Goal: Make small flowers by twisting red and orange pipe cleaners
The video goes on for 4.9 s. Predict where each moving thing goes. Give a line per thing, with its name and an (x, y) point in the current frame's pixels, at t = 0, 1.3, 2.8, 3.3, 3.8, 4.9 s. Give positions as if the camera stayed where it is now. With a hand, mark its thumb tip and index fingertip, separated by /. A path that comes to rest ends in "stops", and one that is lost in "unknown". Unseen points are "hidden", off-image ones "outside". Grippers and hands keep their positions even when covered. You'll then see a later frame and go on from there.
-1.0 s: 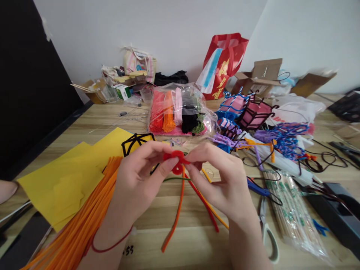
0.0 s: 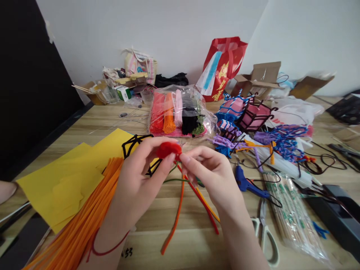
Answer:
red pipe cleaner flower: (169, 151) (174, 157) (171, 157) (174, 152) (172, 153) (183, 154)
left hand: (175, 154)/(176, 146) (173, 160)/(178, 157) (171, 157)/(182, 147) (170, 154)/(177, 147) (166, 145)/(165, 154) (164, 162)/(183, 155)
right hand: (176, 154)/(183, 164) (183, 164)/(179, 166) (179, 162)/(173, 163) (180, 156)/(180, 157) (179, 151)/(180, 165) (188, 146)/(182, 149)

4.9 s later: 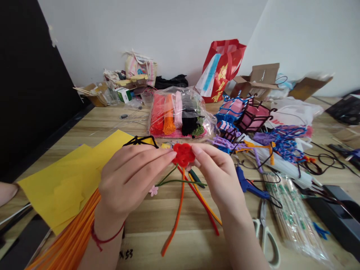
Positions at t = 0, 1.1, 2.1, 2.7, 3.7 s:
left hand: (164, 163)/(183, 155) (176, 155)/(171, 163) (172, 154)/(171, 165) (174, 153)/(173, 165) (176, 154)/(176, 145)
right hand: (187, 147)/(182, 150) (181, 160)/(184, 151) (177, 159)/(183, 148) (177, 158)/(186, 148) (184, 150)/(186, 145)

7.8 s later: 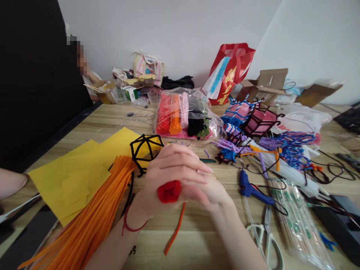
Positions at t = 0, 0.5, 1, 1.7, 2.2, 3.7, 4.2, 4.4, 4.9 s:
red pipe cleaner flower: hidden (176, 196) (176, 176) (190, 160) (190, 153) (195, 159) stops

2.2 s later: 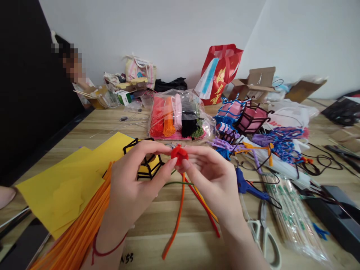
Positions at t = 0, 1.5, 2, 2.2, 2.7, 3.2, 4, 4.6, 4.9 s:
red pipe cleaner flower: (179, 155) (185, 160) (184, 163) (183, 163) (183, 161) (186, 165) (186, 167) (187, 161) (186, 164)
left hand: (170, 159)/(171, 152) (175, 162)/(183, 163) (175, 165)/(182, 169) (175, 165)/(184, 168) (171, 161)/(183, 166) (172, 167)/(185, 164) (178, 171)/(178, 175) (178, 169)/(183, 164) (178, 166)/(185, 163)
right hand: (178, 162)/(181, 151) (181, 162)/(191, 159) (178, 165)/(188, 160) (179, 165)/(189, 161) (179, 162)/(184, 156) (180, 165)/(181, 157) (180, 168)/(184, 164) (183, 163)/(182, 156) (182, 166)/(184, 161)

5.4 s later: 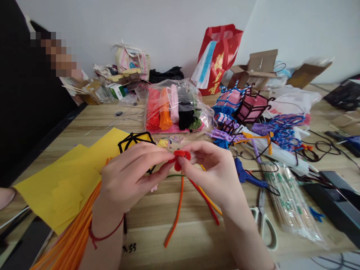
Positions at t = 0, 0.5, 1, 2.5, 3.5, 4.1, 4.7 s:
left hand: (173, 160)/(177, 161) (171, 163)/(178, 164) (169, 159)/(176, 160) (168, 158)/(174, 158) (163, 162)/(177, 159) (167, 164)/(179, 165) (164, 155)/(174, 157)
right hand: (176, 162)/(178, 157) (175, 161)/(179, 157) (177, 162)/(181, 156) (172, 159)/(176, 158) (168, 171)/(175, 162) (167, 178)/(179, 166) (171, 158)/(173, 152)

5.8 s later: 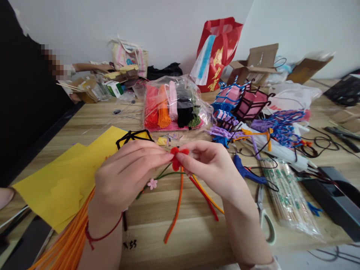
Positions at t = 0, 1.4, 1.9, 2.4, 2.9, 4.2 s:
red pipe cleaner flower: (178, 157) (176, 149) (177, 146) (180, 154) (185, 148) (179, 150)
left hand: (162, 158)/(177, 161) (166, 150)/(170, 146) (168, 154)/(177, 150) (164, 152)/(171, 152) (172, 156)/(187, 153) (166, 157)/(176, 153)
right hand: (166, 161)/(175, 161) (175, 144)/(179, 146) (179, 141)/(181, 152) (179, 147)/(181, 152) (174, 155)/(180, 147) (175, 151)/(174, 148)

